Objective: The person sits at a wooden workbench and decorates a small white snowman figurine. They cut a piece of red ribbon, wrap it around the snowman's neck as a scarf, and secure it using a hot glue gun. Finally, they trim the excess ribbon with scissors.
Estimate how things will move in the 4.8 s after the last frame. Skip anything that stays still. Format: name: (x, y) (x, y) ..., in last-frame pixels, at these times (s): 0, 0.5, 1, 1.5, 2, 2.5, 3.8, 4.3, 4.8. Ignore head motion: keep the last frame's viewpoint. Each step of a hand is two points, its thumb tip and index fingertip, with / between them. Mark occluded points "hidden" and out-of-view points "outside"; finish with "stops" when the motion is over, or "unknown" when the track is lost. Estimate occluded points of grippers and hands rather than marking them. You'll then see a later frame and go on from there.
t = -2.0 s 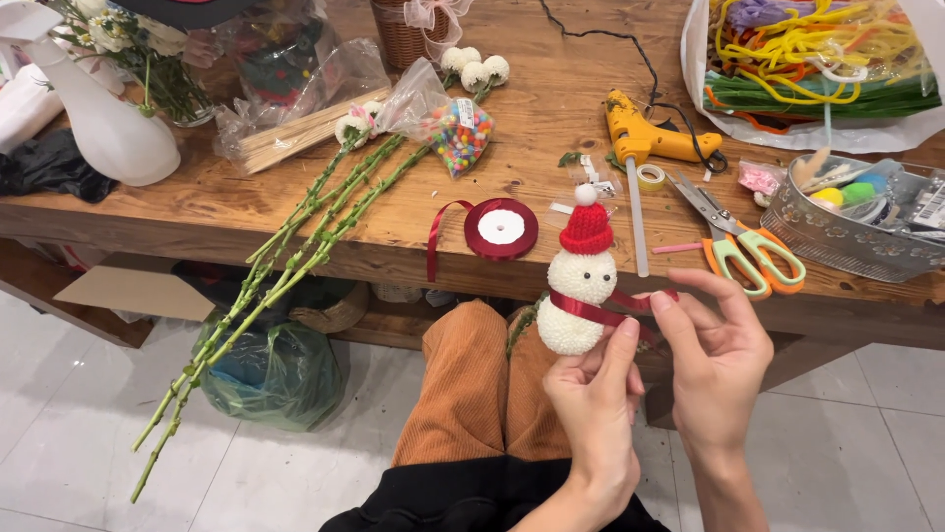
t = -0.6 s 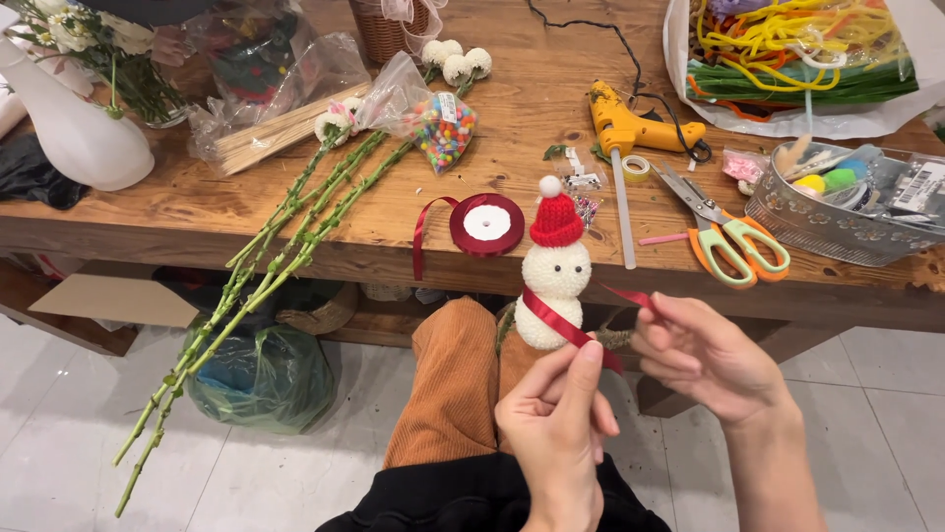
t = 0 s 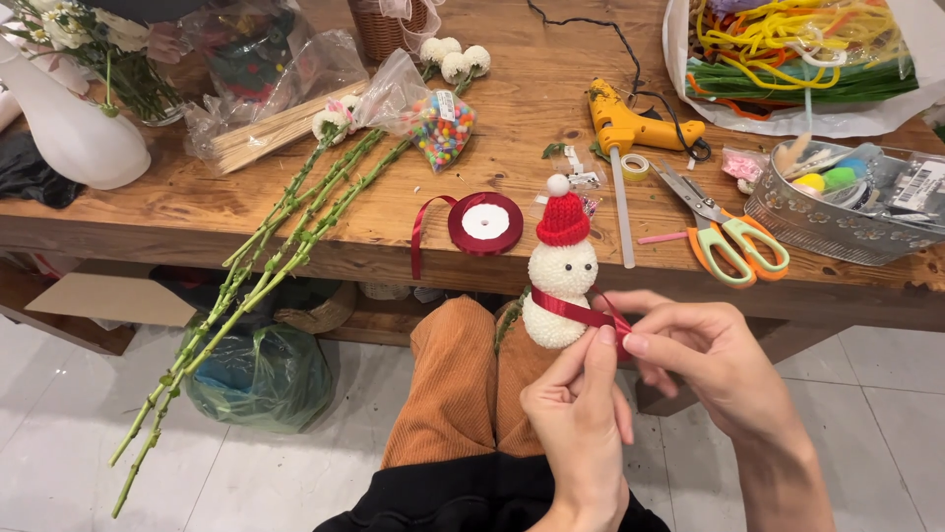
white snowman figurine with red hat: (561, 272) (563, 274) (560, 276) (559, 271) (554, 262) (556, 259) (543, 273) (540, 259) (541, 260)
cut piece of red ribbon: (582, 315) (583, 315) (578, 313) (574, 307) (572, 298) (574, 293) (563, 309) (561, 297) (560, 297)
left hand: (607, 335)/(626, 328) (608, 344)/(615, 340) (602, 346)/(607, 348) (585, 346)/(585, 351) (467, 330)/(486, 323) (524, 296)/(522, 271) (519, 292)/(520, 229) (565, 349)/(560, 307) (542, 328)/(572, 321)
right hand: (628, 345)/(626, 359) (619, 349)/(618, 350) (613, 319)/(614, 312) (597, 306)/(612, 325) (596, 301)/(608, 318) (594, 283)/(596, 295) (579, 301)/(565, 294) (582, 296)/(574, 296) (591, 295)/(586, 306)

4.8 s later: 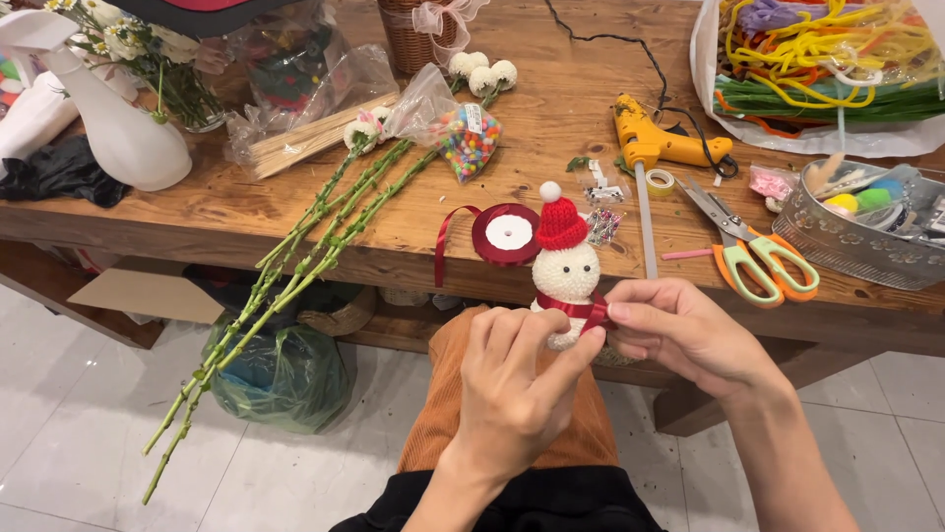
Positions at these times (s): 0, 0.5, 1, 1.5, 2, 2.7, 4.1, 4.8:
left hand: (566, 341)/(597, 335) (593, 354)/(558, 293) (568, 338)/(555, 308) (557, 339)/(579, 320) (557, 326)/(566, 311) (534, 291)/(538, 295) (564, 344)/(565, 360) (581, 366)/(585, 378)
right hand: (614, 310)/(609, 321) (609, 310)/(606, 325) (598, 326)/(594, 340) (600, 329)/(596, 344) (598, 332)/(596, 344) (598, 319)/(596, 302) (610, 322)/(604, 312) (613, 315)/(606, 325)

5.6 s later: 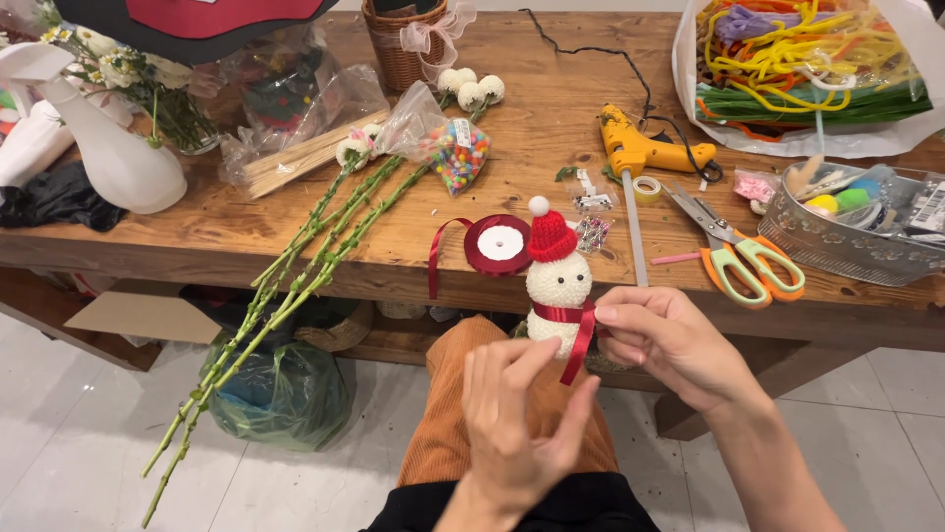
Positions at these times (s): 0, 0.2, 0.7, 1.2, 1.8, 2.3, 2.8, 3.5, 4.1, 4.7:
white snowman figurine with red hat: (558, 281) (560, 281) (559, 275) (551, 269) (531, 264) (532, 316) (538, 317) (543, 295) (545, 293) (541, 274)
cut piece of red ribbon: (577, 315) (575, 315) (574, 309) (573, 300) (566, 320) (550, 312) (556, 318) (546, 316) (549, 310) (544, 318)
yellow hot glue gun: (636, 148) (636, 148) (636, 148) (636, 148) (636, 148) (636, 148) (636, 148) (629, 141) (704, 59) (805, 120)
left hand: (591, 374)/(562, 347) (573, 359)/(590, 332) (563, 354)/(589, 320) (553, 337)/(577, 306) (567, 315)/(579, 306) (587, 286)/(578, 283) (601, 285)/(575, 283) (611, 269)/(564, 270) (617, 259)/(575, 263) (612, 239)/(574, 250)
right hand: (599, 313)/(597, 328) (599, 313)/(599, 331) (597, 311)/(593, 326) (591, 301)/(587, 317) (577, 307)/(574, 323) (568, 314)/(563, 314) (592, 302)/(586, 299) (669, 167)/(642, 128) (679, 107)/(690, 78) (735, 188)/(742, 155)

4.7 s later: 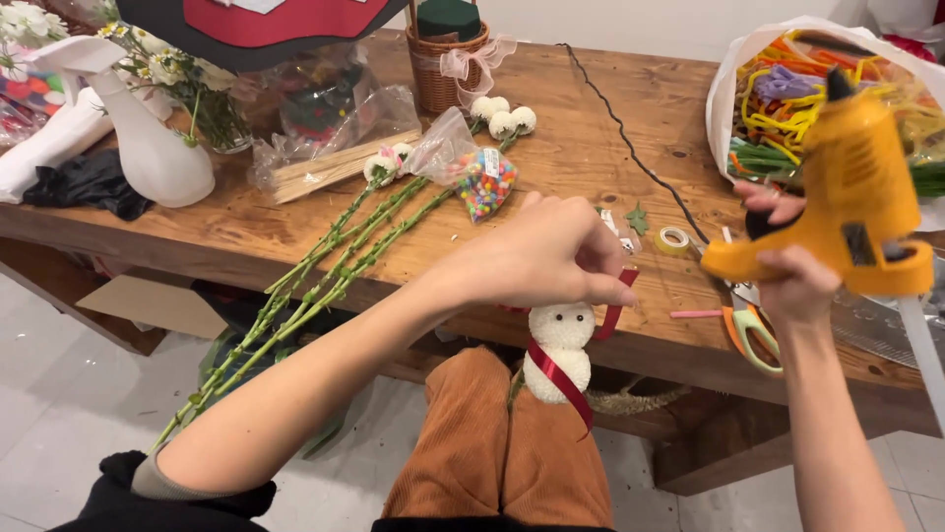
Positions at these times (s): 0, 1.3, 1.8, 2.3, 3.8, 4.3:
cut piece of red ribbon: (560, 378) (559, 396) (563, 399) (561, 400) (571, 395) (574, 396)
yellow hot glue gun: (849, 199) (754, 377) (754, 376) (755, 376) (816, 321) (749, 363)
left hand: (639, 305)/(598, 310) (621, 296)/(586, 302) (625, 299)/(596, 306) (626, 298)/(595, 306) (629, 285)/(588, 294) (621, 282)/(573, 286)
right hand: (768, 258)/(777, 225) (741, 365)/(715, 359) (750, 364)/(709, 353) (744, 360)/(711, 353) (780, 294)/(768, 290) (744, 355)/(707, 338)

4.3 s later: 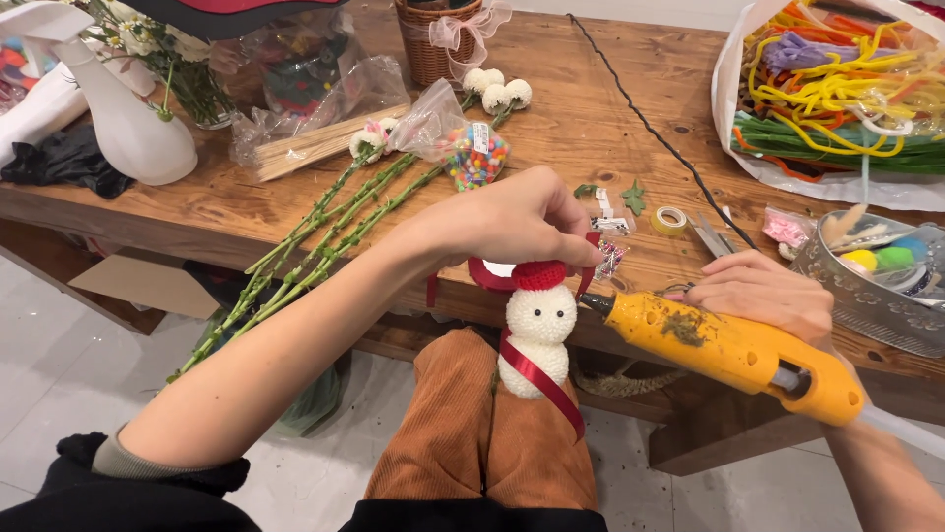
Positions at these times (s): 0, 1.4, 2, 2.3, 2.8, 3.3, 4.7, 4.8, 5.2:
cut piece of red ribbon: (542, 381) (537, 383) (536, 383) (535, 388) (535, 388) (530, 403) (563, 404) (562, 403) (580, 391)
yellow hot glue gun: (727, 350) (725, 352) (723, 325) (710, 157) (670, 171) (689, 197) stops
left hand: (598, 261)/(544, 264) (601, 265)/(553, 272) (603, 264)/(556, 274) (603, 271)/(582, 277) (605, 283)/(599, 279) (622, 323)/(606, 315) (568, 381)/(565, 385) (569, 379)/(568, 381) (577, 380)/(575, 381)
right hand: (725, 340)/(690, 321) (726, 343)/(690, 321) (716, 311)/(708, 297) (716, 206)/(724, 178) (679, 205)/(695, 168) (599, 422)/(537, 408) (563, 397)/(542, 409) (568, 394)/(544, 405) (586, 380)/(574, 393)

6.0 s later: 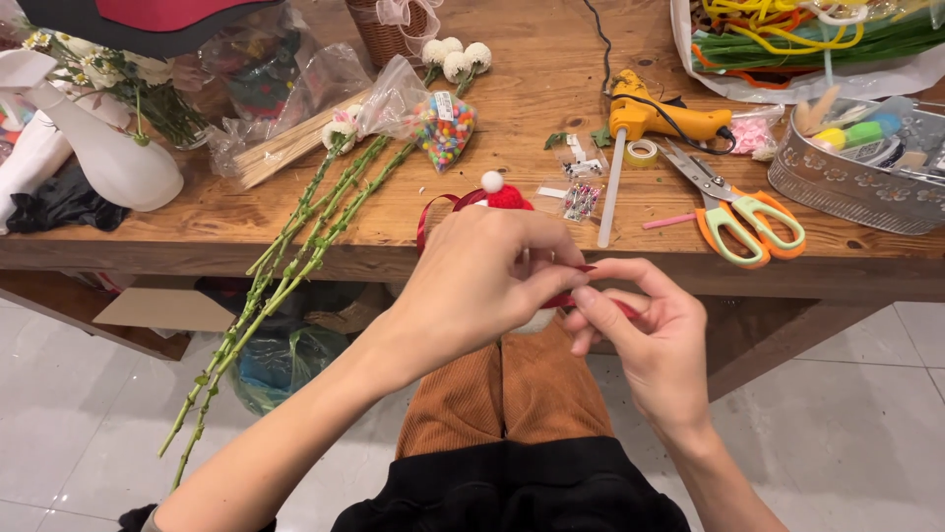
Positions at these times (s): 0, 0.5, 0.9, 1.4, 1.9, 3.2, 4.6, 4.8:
cut piece of red ribbon: (567, 299) (554, 290) (549, 285) (547, 290) (551, 289) (556, 291) (541, 280) (540, 276)
left hand: (576, 278)/(573, 277) (523, 300)/(508, 289) (497, 295)/(487, 285) (497, 293)/(496, 273) (502, 278)/(503, 276) (540, 301)/(551, 293) (540, 301)/(557, 305) (542, 303)/(557, 306)
right hand: (580, 298)/(583, 281) (584, 277)/(584, 280) (598, 271)/(594, 257) (597, 273)/(593, 259) (591, 279)/(587, 267) (592, 282)/(585, 278) (571, 290)/(564, 285) (573, 286)/(565, 279)

